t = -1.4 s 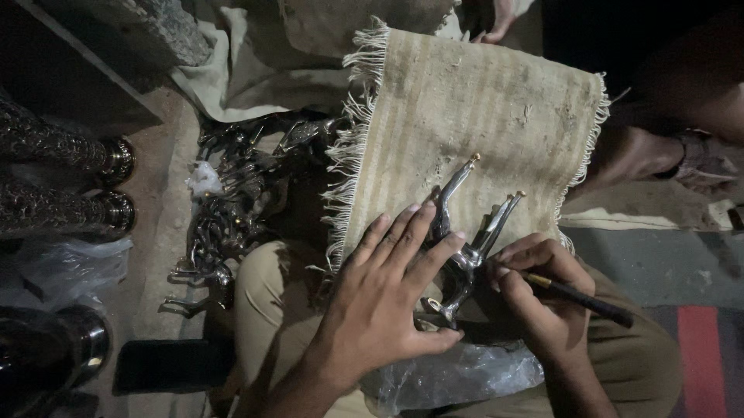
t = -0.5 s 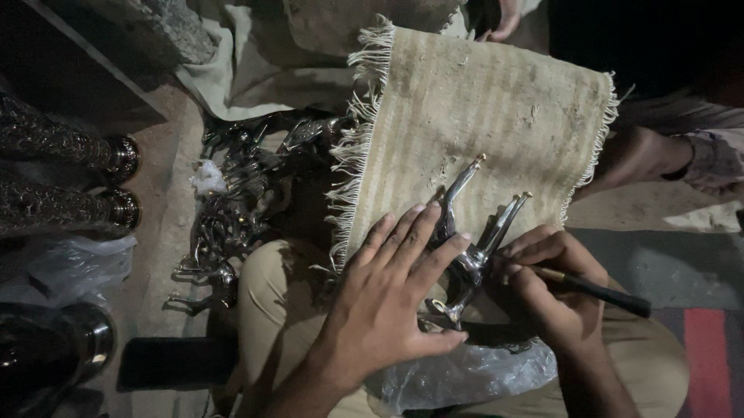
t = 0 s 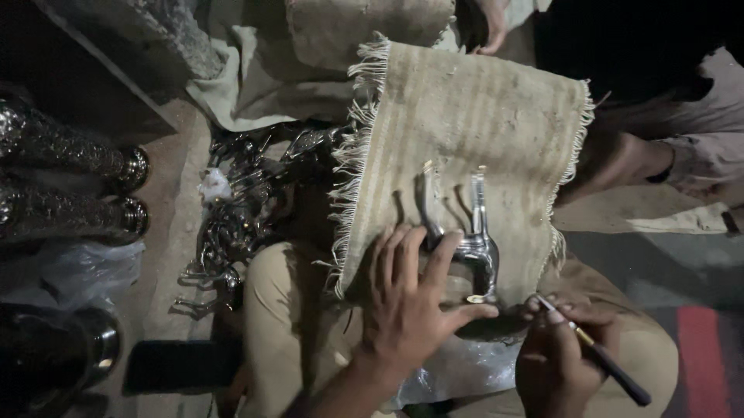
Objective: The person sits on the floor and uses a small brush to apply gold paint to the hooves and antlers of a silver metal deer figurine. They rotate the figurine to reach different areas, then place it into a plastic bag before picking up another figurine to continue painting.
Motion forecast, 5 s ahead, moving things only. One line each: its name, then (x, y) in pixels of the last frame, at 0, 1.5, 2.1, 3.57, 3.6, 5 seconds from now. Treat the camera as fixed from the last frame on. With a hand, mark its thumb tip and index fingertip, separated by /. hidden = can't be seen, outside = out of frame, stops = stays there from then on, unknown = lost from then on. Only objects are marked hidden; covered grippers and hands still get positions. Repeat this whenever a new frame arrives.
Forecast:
silver metal deer figurine: (460, 247) (470, 300) (472, 304) (474, 303) (475, 303) (445, 291)
thin black-handled brush tool: (591, 346) (562, 296) (583, 295) (602, 320) (597, 327) (513, 311)
left hand: (496, 315)/(453, 233) (474, 371)/(459, 273) (482, 387)/(447, 277) (484, 381)/(449, 297) (486, 382)/(450, 299) (463, 386)/(422, 302)
right hand: (555, 311)/(567, 314) (526, 259)/(541, 259) (531, 286)/(539, 280) (531, 288)/(537, 282) (538, 293)/(542, 289) (463, 281)/(471, 277)

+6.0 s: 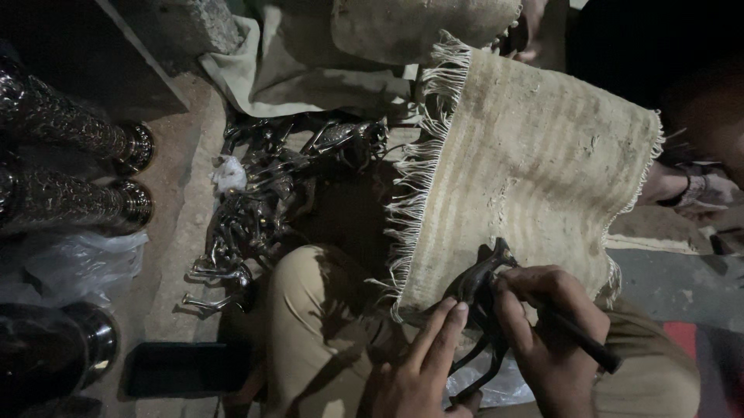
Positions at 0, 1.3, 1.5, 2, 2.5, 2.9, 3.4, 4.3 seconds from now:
silver metal deer figurine: (482, 300) (481, 299) (481, 300) (484, 299) (485, 299) (490, 299) (497, 297) (522, 299)
thin black-handled brush tool: (561, 322) (562, 319) (560, 319) (562, 316) (568, 314) (580, 320) (598, 368) (610, 270)
left hand: (474, 405)/(459, 303) (475, 410)/(459, 306) (473, 405)/(456, 306) (475, 401)/(459, 300) (479, 405)/(463, 305) (483, 404)/(462, 308) (500, 383)/(461, 306) outside/(509, 300)
right hand: (504, 293)/(510, 282) (503, 291)/(512, 281) (500, 294)/(508, 279) (502, 299)/(507, 281) (507, 306)/(511, 284) (528, 299)/(534, 292) (577, 320)/(577, 316) (568, 221)/(594, 221)

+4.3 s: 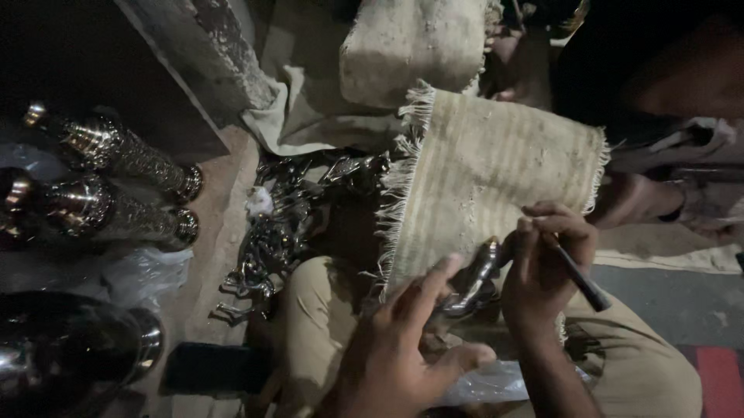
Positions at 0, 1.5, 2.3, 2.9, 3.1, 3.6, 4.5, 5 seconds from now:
silver metal deer figurine: (477, 279) (483, 264) (481, 265) (480, 266) (478, 266) (477, 270) (468, 283) (464, 295)
thin black-handled brush tool: (565, 261) (569, 287) (568, 292) (567, 304) (564, 309) (562, 310) (538, 347) (550, 355)
left hand: (485, 353)/(445, 263) (462, 299)/(475, 283) (452, 307)/(470, 292) (454, 309)/(468, 293) (451, 311)/(465, 296) (454, 316)/(463, 303) (448, 285)/(472, 250) (449, 298)/(459, 258)
right hand: (527, 222)/(548, 220) (511, 288)/(510, 282) (512, 297)/(511, 284) (508, 303)/(513, 292) (508, 309)/(508, 296) (503, 304)/(510, 298) (490, 335)/(497, 327) (495, 338)/(498, 339)

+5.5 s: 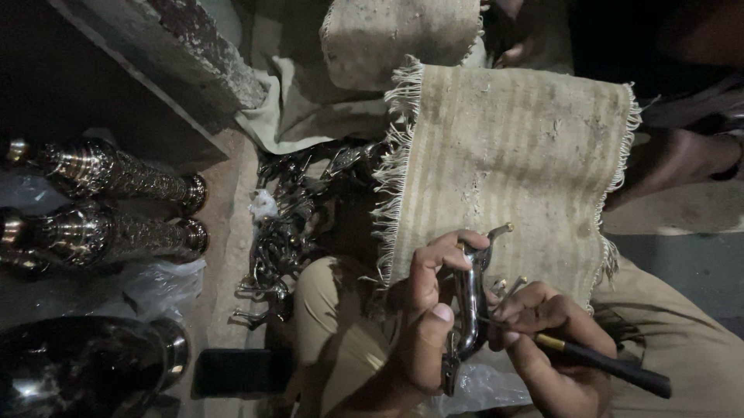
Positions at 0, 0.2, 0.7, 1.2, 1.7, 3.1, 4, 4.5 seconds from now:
silver metal deer figurine: (471, 298) (472, 299) (472, 300) (471, 302) (469, 303) (463, 318) (463, 325) (500, 302)
thin black-handled brush tool: (575, 352) (576, 350) (580, 357) (582, 369) (579, 380) (563, 410) (569, 414) (609, 396)
left hand: (448, 309)/(466, 262) (448, 309)/(466, 260) (449, 309)/(462, 261) (448, 310)/(459, 261) (443, 309)/(451, 264) (433, 337)/(427, 291) (436, 350)/(424, 304) (505, 325)/(481, 283)
right hand: (514, 332)/(521, 338) (512, 333)/(518, 338) (518, 342)/(520, 339) (520, 351)/(520, 347) (512, 355)/(519, 356) (509, 377)/(512, 380) (516, 379)/(526, 383) (588, 370)/(594, 372)

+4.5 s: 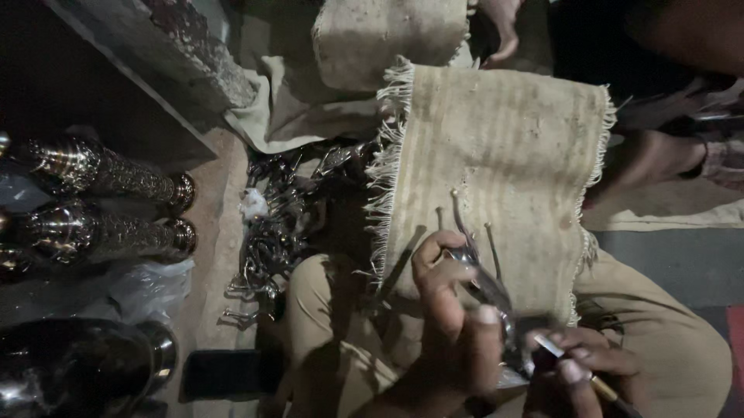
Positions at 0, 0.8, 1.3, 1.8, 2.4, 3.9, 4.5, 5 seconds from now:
silver metal deer figurine: (488, 290) (555, 240) (516, 254) (508, 268) (506, 269) (510, 265) stops
thin black-handled brush tool: (591, 380) (672, 258) (611, 309) (598, 267) (597, 270) (597, 306) stops
left hand: (493, 312)/(470, 273) (511, 212)/(538, 192) (505, 268)/(500, 213) (470, 298)/(518, 239) (473, 299)/(503, 224) (480, 298)/(505, 221) (491, 305)/(501, 223) (494, 306)/(501, 224)
right hand: (570, 356)/(577, 358) (654, 222)/(650, 224) (568, 286)/(572, 273) (551, 268)/(555, 255) (551, 266)/(550, 257) (548, 281)/(557, 279) (550, 279)/(563, 273) (553, 280)/(560, 272)

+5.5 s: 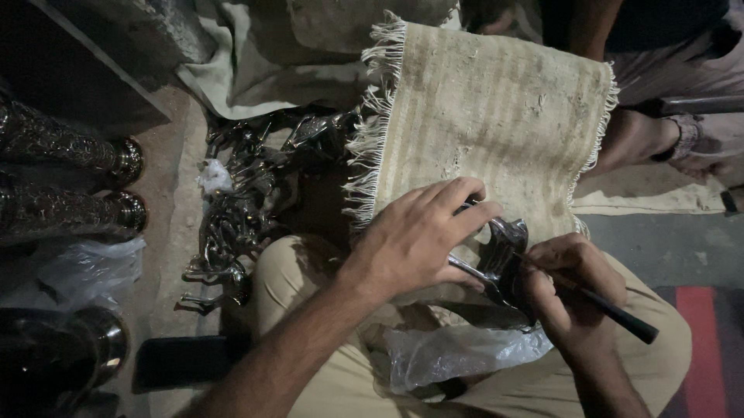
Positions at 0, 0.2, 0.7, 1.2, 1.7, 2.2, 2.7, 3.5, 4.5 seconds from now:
silver metal deer figurine: (501, 253) (501, 252) (504, 250) (504, 250) (505, 249) (508, 240) stops
thin black-handled brush tool: (585, 296) (585, 296) (585, 304) (584, 310) (578, 313) (598, 304) (590, 307) stops
left hand: (474, 289)/(491, 206) (478, 288)/(492, 205) (474, 283)/(492, 203) (481, 285)/(494, 204) (477, 282)/(491, 201) (487, 282)/(482, 204) (497, 287)/(481, 203) stops
right hand: (537, 270)/(543, 265) (536, 272)/(543, 268) (531, 277)/(544, 276) (534, 286)/(546, 283) (525, 293)/(533, 283) (548, 281)/(558, 272) (544, 282)/(551, 276) (542, 288)/(548, 279) (540, 289)/(546, 282)

